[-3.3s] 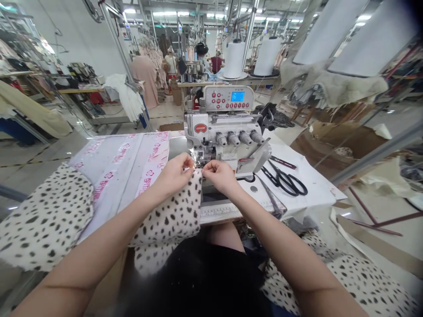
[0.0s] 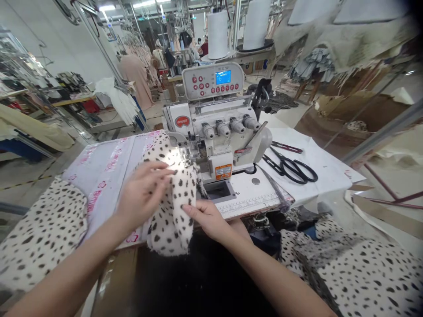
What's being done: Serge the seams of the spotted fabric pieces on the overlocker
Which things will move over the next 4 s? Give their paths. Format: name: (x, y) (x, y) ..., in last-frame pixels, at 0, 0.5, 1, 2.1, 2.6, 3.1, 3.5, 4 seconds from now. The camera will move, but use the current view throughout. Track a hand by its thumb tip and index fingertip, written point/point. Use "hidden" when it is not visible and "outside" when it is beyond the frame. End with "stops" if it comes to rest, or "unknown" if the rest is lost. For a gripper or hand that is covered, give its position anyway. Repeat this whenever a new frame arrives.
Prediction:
cream spotted fabric piece: (172, 198) (173, 200) (174, 186) (168, 171) (165, 174) (161, 180) (160, 175) (165, 174)
left hand: (161, 176)/(167, 169) (181, 187)/(192, 175) (182, 183)/(193, 172) (181, 185)/(195, 172) (179, 221)/(186, 204) (173, 219)/(185, 214) (177, 219)/(185, 216) (166, 195)/(179, 184)
right hand: (184, 208)/(192, 220) (180, 219)/(200, 225) (184, 202)/(194, 210) (185, 200)/(192, 210) (194, 216)/(183, 217) (192, 223)/(183, 228) (191, 222)/(181, 224) (190, 226)/(179, 233)

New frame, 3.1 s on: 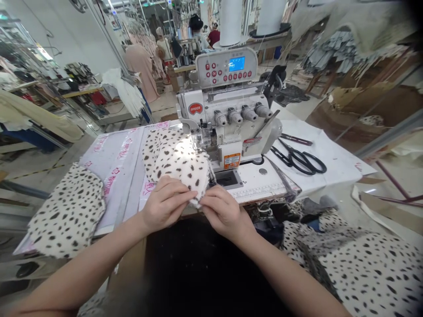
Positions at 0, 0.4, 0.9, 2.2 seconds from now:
cream spotted fabric piece: (176, 162) (174, 158) (178, 158) (159, 139)
left hand: (186, 198)/(199, 193) (189, 199)/(198, 196) (178, 178)/(191, 168) (172, 138)/(179, 136)
right hand: (204, 202)/(197, 205) (203, 201)/(195, 202) (203, 204)/(193, 209) (218, 184)/(215, 185)

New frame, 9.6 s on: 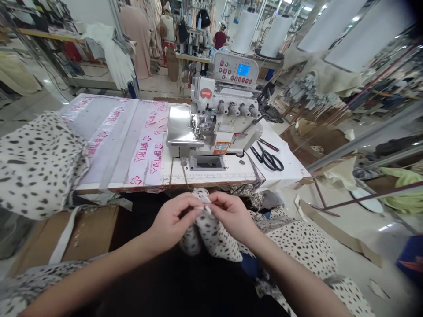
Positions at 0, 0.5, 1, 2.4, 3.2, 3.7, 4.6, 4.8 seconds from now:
cream spotted fabric piece: (211, 229) (211, 233) (171, 190) (167, 171) (173, 170) (175, 162) (170, 159) (172, 158)
left hand: (202, 212)/(205, 216) (201, 202)/(201, 201) (153, 139)/(155, 141) (198, 133)/(196, 138) (189, 127)/(192, 126) (166, 161)/(162, 156) (154, 157)/(149, 156) (155, 157)/(150, 153)
right hand: (206, 203)/(204, 204) (208, 205)/(199, 205) (193, 237)/(195, 221) (204, 140)/(203, 136) (204, 132)/(202, 134) (190, 185)/(194, 185) (191, 184)/(190, 180) (190, 183)/(190, 180)

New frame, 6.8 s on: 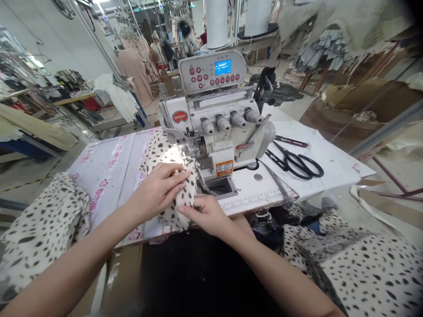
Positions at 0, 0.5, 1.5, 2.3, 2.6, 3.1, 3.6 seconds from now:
cream spotted fabric piece: (169, 178) (167, 169) (163, 168) (159, 165) (154, 158) (140, 154) (136, 155)
left hand: (181, 184)/(191, 172) (182, 185)/(193, 173) (179, 211)/(185, 200) (163, 190)/(180, 179) (162, 181)/(178, 169) (168, 166)/(172, 163) (164, 162)/(167, 154)
right hand: (180, 208)/(199, 217) (182, 200)/(194, 208) (191, 208)/(181, 209) (192, 212)/(182, 216) (195, 189)/(189, 195) (207, 189)/(200, 185) (210, 199)/(210, 199)

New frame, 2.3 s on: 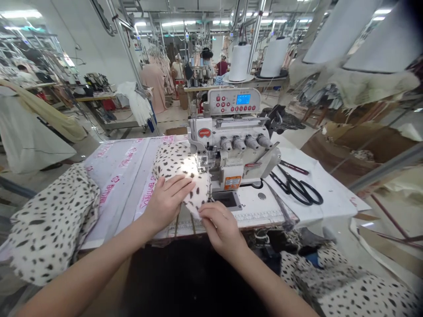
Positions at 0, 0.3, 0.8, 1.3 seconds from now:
cream spotted fabric piece: (182, 169) (176, 162) (161, 157) (158, 157)
left hand: (180, 192)/(196, 184) (179, 183)/(194, 176) (184, 172)/(187, 170) (181, 167)/(184, 160)
right hand: (206, 215)/(197, 217) (209, 196)/(204, 200) (217, 198)/(211, 193) (218, 208)/(217, 208)

